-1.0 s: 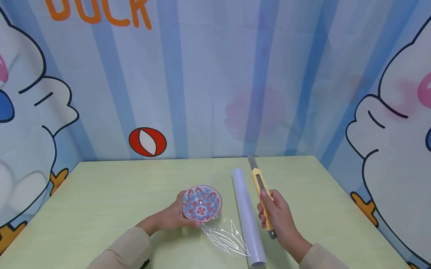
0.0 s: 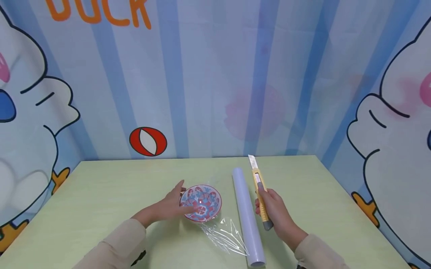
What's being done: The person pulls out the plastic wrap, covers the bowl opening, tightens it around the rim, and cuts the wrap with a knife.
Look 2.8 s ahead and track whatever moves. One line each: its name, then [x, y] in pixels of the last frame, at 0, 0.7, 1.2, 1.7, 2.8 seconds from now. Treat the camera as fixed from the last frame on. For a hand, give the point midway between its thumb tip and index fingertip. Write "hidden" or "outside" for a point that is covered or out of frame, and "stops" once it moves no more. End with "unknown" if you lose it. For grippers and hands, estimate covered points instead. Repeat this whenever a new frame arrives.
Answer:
yellow utility knife: [261, 193] [243, 186] [235, 187] [229, 188] [234, 197]
left hand: [193, 189] [210, 176] [214, 176] stops
right hand: [253, 186] [237, 186] [232, 186] [230, 191] [233, 197]

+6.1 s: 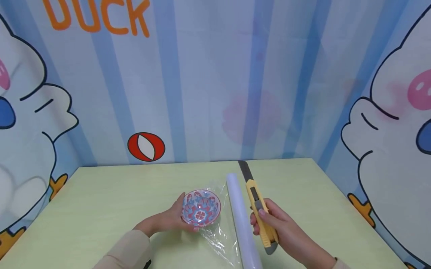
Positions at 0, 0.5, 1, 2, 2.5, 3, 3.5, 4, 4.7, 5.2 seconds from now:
yellow utility knife: [259, 209] [260, 202] [260, 202] [266, 200] [268, 201] [264, 211] [262, 214] [262, 216] [286, 196] [292, 200]
right hand: [251, 201] [252, 191] [250, 192] [255, 191] [257, 194] [254, 203] [253, 201] [253, 208] [275, 192] [285, 201]

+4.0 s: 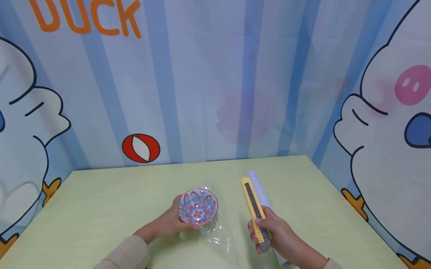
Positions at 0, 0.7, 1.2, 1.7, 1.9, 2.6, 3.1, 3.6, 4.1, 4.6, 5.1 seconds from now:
yellow utility knife: [255, 212] [279, 192] [286, 196] [283, 203] [282, 204] [281, 207] stops
right hand: [249, 206] [271, 190] [281, 198] [281, 200] [281, 200] [274, 187] [236, 176] [210, 177] [211, 183] [212, 191] [211, 197]

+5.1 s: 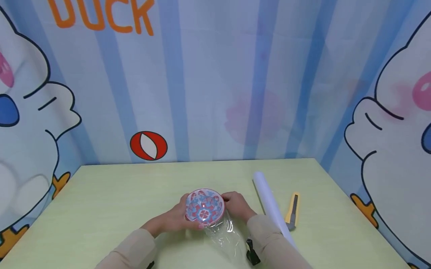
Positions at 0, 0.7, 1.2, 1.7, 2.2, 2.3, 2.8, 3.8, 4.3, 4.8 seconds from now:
clear plastic wrap sheet: [222, 230] [222, 229] [223, 229] [218, 229] [215, 227] [215, 226] [215, 218] [210, 212] stops
right hand: [218, 197] [222, 201] [232, 204] [224, 229] [226, 227] [226, 225] [226, 208] [221, 205] [222, 205] [212, 214]

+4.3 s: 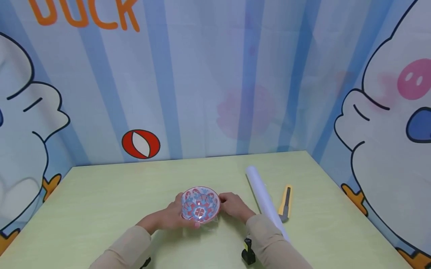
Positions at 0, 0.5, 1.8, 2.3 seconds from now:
right hand: [216, 201] [207, 210] [214, 202] unknown

